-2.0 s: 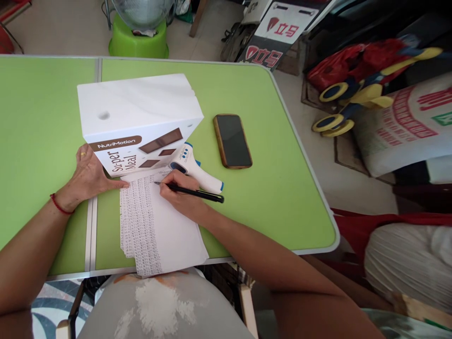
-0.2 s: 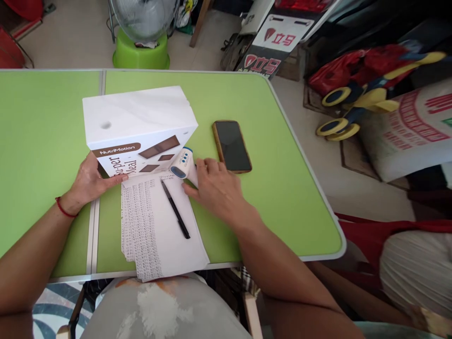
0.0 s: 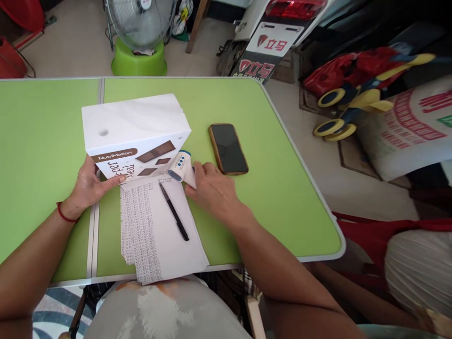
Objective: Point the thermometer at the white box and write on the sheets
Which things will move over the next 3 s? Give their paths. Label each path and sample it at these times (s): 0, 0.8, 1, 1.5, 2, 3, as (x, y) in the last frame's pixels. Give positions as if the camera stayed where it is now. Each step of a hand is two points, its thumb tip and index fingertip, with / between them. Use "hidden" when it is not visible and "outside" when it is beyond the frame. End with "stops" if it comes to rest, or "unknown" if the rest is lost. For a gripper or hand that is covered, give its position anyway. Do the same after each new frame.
white NutriMotion box: (136, 137) (139, 162) (142, 165) stops
white and blue infrared thermometer: (185, 170) (172, 203) (167, 217) stops
left hand: (127, 179)/(117, 161) (130, 190)/(120, 169) (132, 195)/(121, 170) (134, 199)/(124, 169) (134, 200)/(125, 173) (135, 199)/(124, 175)

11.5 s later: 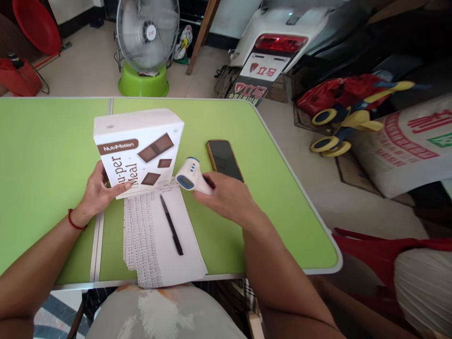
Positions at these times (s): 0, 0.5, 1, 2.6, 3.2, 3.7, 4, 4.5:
white NutriMotion box: (138, 153) (145, 164) (147, 164) (145, 159) (142, 147) (146, 145) stops
white and blue infrared thermometer: (194, 178) (167, 214) (167, 208) (170, 204) (183, 179) (190, 182) stops
black pen: (172, 225) (172, 225) (172, 225) (172, 225) (172, 225) (172, 225) (177, 217) (194, 204)
left hand: (132, 184)/(121, 166) (137, 190)/(130, 174) (139, 193)/(130, 177) (135, 186)/(127, 170) (132, 183)/(122, 157) (137, 192)/(125, 156) stops
right hand: (195, 191)/(199, 185) (151, 238)/(157, 237) (149, 229)/(157, 233) (155, 227)/(161, 219) (182, 191)/(188, 182) (171, 199)/(175, 195) (172, 203)/(159, 199) (169, 196)/(162, 194)

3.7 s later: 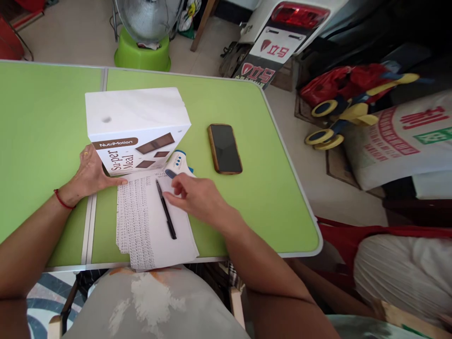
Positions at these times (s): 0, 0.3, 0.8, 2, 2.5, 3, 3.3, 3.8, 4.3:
black pen: (166, 209) (171, 210) (189, 196) stops
right hand: (166, 191)/(170, 186) (167, 197)/(153, 192) (164, 188)/(157, 186) (156, 191)/(157, 195) (156, 190)/(158, 194) stops

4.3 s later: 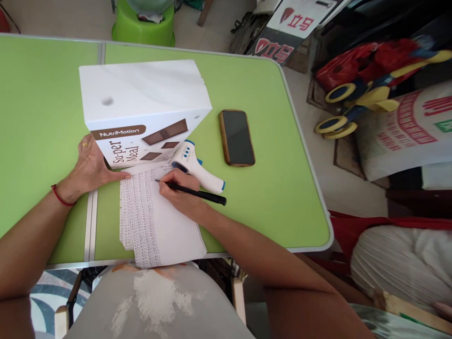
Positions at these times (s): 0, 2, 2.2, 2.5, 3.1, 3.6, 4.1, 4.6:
white NutriMotion box: (143, 116) hidden (142, 113) (140, 114) (139, 140) (145, 144) stops
white and blue infrared thermometer: (196, 167) (196, 167) (196, 167) (190, 163) (187, 215) (177, 207) stops
black pen: (192, 191) (173, 207) stops
right hand: (163, 183)/(165, 187) (178, 185)/(165, 184) (186, 176)/(188, 166) (184, 175)/(195, 168) (164, 240)/(164, 222) (151, 226)/(156, 220) (152, 224)/(156, 223) (152, 224)/(157, 224)

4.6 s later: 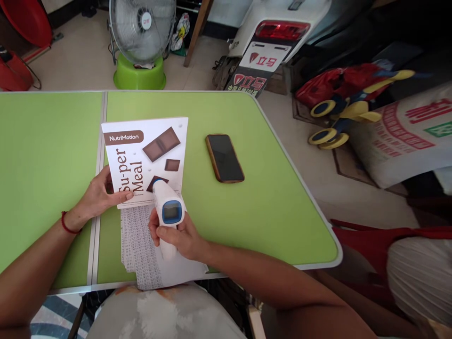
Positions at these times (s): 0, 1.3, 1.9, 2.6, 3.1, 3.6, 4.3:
white NutriMotion box: (145, 162) (137, 156) (134, 145) (141, 141) stops
white and blue infrared thermometer: (168, 207) (173, 192) (182, 177) (191, 178) stops
black pen: (172, 221) (172, 221) (172, 221) (173, 219) (191, 209) (189, 201) (187, 207)
left hand: (137, 194)/(127, 174) (129, 188)/(119, 167) (129, 182)/(119, 158) unknown
right hand: (152, 230)/(156, 232) (166, 217)/(169, 204) (185, 188)/(186, 176) (168, 207)/(159, 205) (164, 203)/(160, 205) (161, 196)/(159, 194) (160, 199)/(161, 204)

